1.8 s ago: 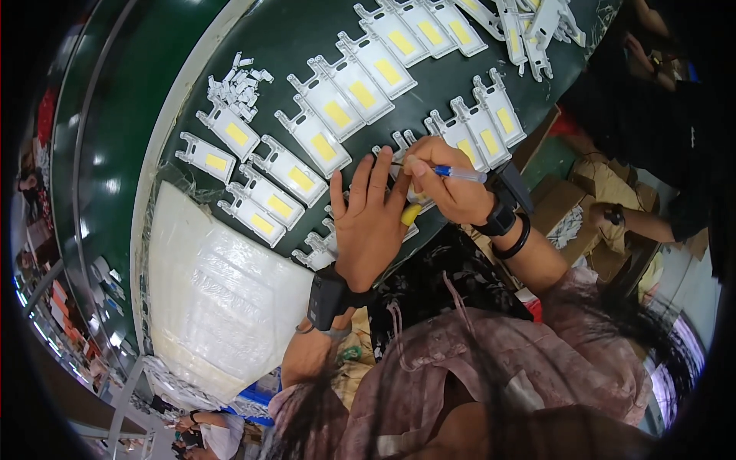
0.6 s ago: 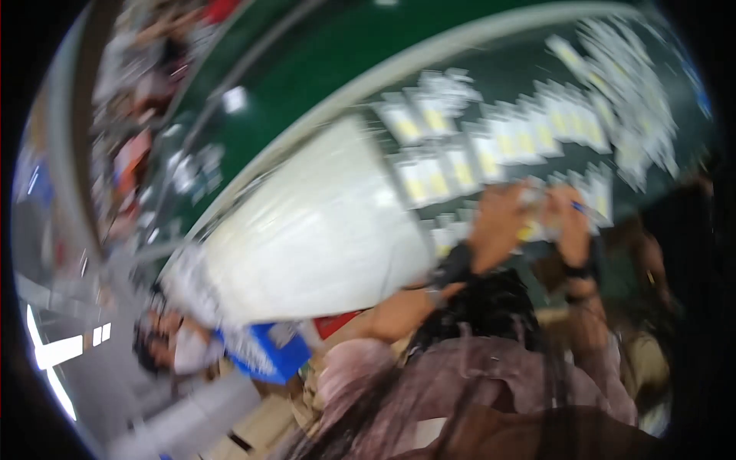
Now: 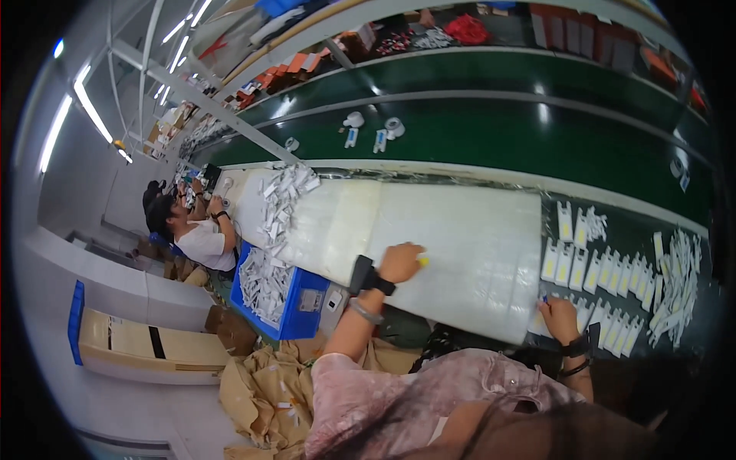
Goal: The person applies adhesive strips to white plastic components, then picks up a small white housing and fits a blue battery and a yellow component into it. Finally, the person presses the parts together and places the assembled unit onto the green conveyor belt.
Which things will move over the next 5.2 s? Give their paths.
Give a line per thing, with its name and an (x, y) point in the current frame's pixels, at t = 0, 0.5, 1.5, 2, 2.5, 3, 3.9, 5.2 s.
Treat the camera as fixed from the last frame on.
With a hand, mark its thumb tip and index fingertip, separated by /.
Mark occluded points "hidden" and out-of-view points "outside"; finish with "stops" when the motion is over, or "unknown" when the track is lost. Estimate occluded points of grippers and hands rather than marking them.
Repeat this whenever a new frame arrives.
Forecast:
blue and clear pen-like tool: (544, 300) hidden hidden (513, 251) stops
white lamp housing with blue battery: (291, 145) (291, 145) (257, 151) (315, 192) (379, 221) (392, 231) (378, 204) (383, 208)
left hand: (423, 262)/(421, 251) (314, 197)/(311, 199) (256, 157)/(255, 157) (314, 205)/(320, 202) (367, 230)/(386, 202) (397, 216)/(408, 205) (387, 227)/(397, 216) (389, 232)/(399, 222)
right hand: (541, 304)/(549, 309) (537, 279)/(547, 277) (556, 273)/(561, 268) (342, 198)/(339, 183) (383, 205)/(382, 216) (390, 219)/(396, 232) (398, 226)/(394, 216) (404, 231)/(400, 220)

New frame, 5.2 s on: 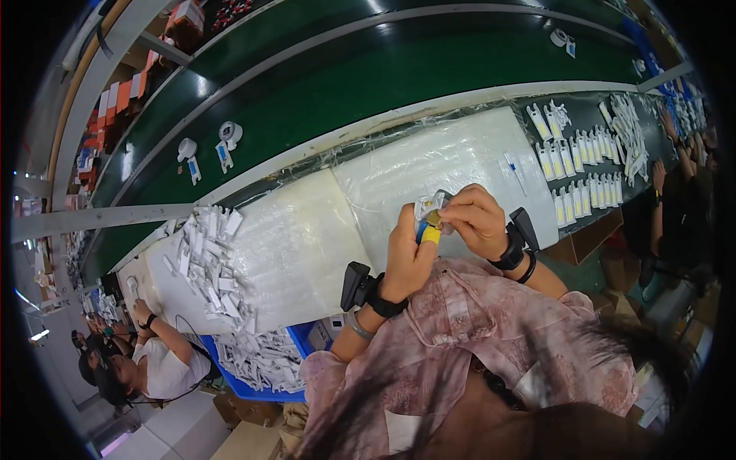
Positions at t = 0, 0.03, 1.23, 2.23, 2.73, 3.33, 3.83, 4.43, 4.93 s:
white lamp housing with blue battery: (429, 213) (429, 213) (424, 213) (421, 216) (421, 216) (432, 229) (435, 231) (425, 224) (339, 159)
left hand: (426, 231)/(431, 212) (426, 231)/(431, 212) (424, 221)/(426, 219) (428, 225)/(433, 217) (426, 228)/(431, 223) (443, 249)/(438, 223) (441, 249)/(437, 220) (430, 238)/(431, 220) (265, 174)/(262, 171)
right hand: (445, 220)/(443, 213) (445, 220)/(443, 213) (441, 225)/(438, 218) (444, 227)/(437, 223) (440, 232)/(435, 226) (453, 244)/(447, 239) (453, 245)/(448, 240) (444, 236)/(439, 230) (366, 142)/(362, 126)

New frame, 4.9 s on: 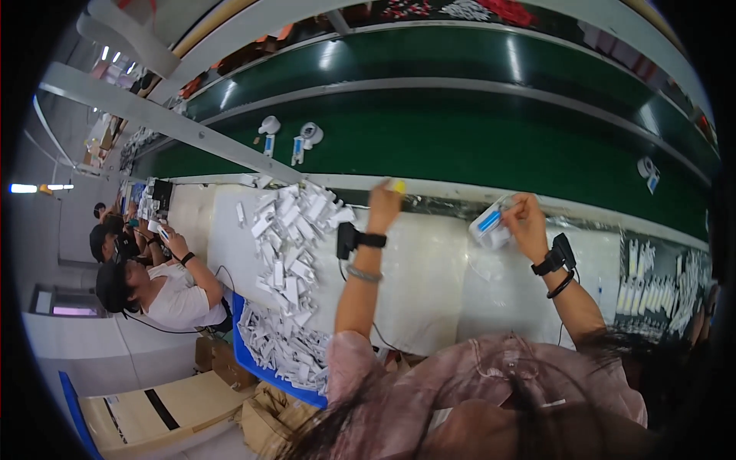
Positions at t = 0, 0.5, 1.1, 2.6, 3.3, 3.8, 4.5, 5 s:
white lamp housing with blue battery: (492, 227) (459, 132) (440, 142) stops
white lamp housing with blue battery: (306, 140) (306, 140) (291, 144) (489, 245) (574, 353) (569, 318) (587, 304) (590, 317)
left hand: (394, 190)/(389, 184) (289, 146)/(281, 144) (311, 114)/(304, 113) (477, 268)/(484, 225) (549, 331)/(569, 309) (556, 327)/(566, 309) (587, 309)/(592, 296) (581, 332)/(597, 312)
right hand: (507, 214)/(511, 199) (498, 164)/(499, 153) (519, 209)/(515, 200) (512, 241)/(491, 247) (574, 360)/(563, 362) (586, 329)/(593, 315) (605, 330)/(612, 324) (601, 334)/(609, 332)

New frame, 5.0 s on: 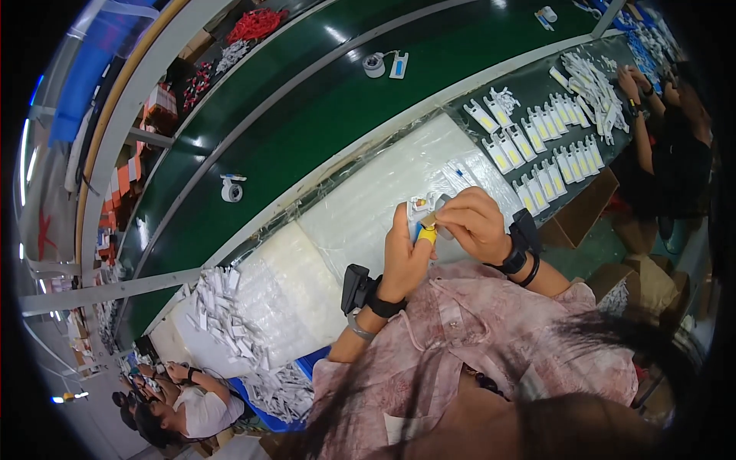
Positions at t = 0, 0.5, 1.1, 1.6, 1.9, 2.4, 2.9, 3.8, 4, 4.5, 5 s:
white lamp housing with blue battery: (425, 213) (432, 215) (431, 220) (430, 220) (430, 223) (433, 225) (435, 227) (394, 209) (313, 174) (237, 166) (237, 166)
white lamp housing with blue battery: (384, 66) (384, 66) (384, 66) (384, 66) (384, 66) (384, 66) (384, 66) (384, 66) (384, 66) (331, 104) (333, 170)
left hand: (422, 234)/(424, 204) (429, 234)/(430, 210) (436, 232)/(432, 206) (436, 232)/(434, 213) (443, 243)/(431, 214) (445, 245)/(433, 213) (450, 243)/(436, 216) (390, 205)/(401, 207) (301, 181)/(308, 176) (308, 197)/(294, 182) (355, 181)/(325, 161)
right hand: (444, 220)/(442, 214) (444, 225)/(442, 218) (450, 225)/(447, 220) (446, 231)/(441, 224) (449, 237)/(443, 232) (451, 238)/(447, 232) (456, 238)/(449, 232) (413, 204)/(414, 195) (390, 146)/(388, 138) (346, 91)/(338, 92) (339, 157)/(338, 164)

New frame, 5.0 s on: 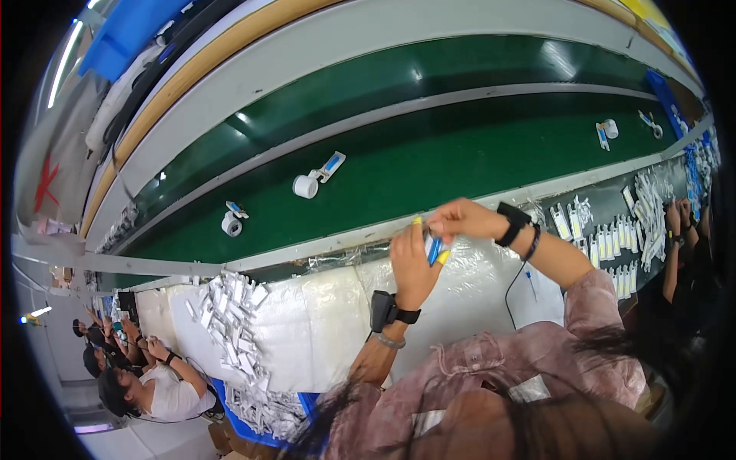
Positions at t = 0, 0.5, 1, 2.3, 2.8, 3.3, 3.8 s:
white lamp housing with blue battery: (431, 244) (505, 371) (515, 352) (591, 345) (589, 348) (581, 351) (571, 349)
left hand: (436, 252)/(416, 222) (462, 341)/(466, 323) (448, 341)/(452, 333) (535, 338)/(545, 319) (546, 352)/(551, 334) (543, 354)/(552, 339) (538, 353)/(547, 339)
right hand: (434, 226)/(428, 230) (476, 334)/(475, 325) (474, 343)/(467, 317) (560, 338)/(565, 335) (561, 346)/(568, 344) (560, 348)/(566, 347) (556, 350)/(564, 346)

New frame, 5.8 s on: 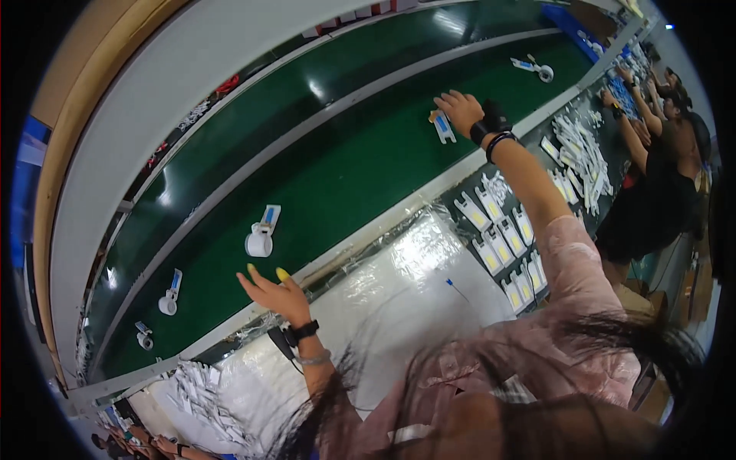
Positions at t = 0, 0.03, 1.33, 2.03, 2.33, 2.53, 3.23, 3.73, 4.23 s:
white lamp housing with blue battery: (443, 122) (444, 121) (520, 367) (486, 363) (498, 370) (513, 376) (530, 379) (524, 376) (519, 371)
left hand: (278, 271)/(249, 267) (284, 273)/(257, 266) (467, 341)/(472, 313) (466, 351)/(472, 336) (478, 357)/(480, 338) (491, 363)/(490, 341) (496, 365)/(500, 341) (500, 365)/(499, 343) (498, 360)/(499, 336)
right hand: (449, 109)/(439, 97) (446, 110)/(438, 99) (513, 337)/(508, 345) (496, 342)/(501, 340) (506, 345)/(509, 344) (511, 354)/(514, 355) (518, 358)/(523, 359) (512, 353)/(518, 353) (510, 349)/(514, 350)

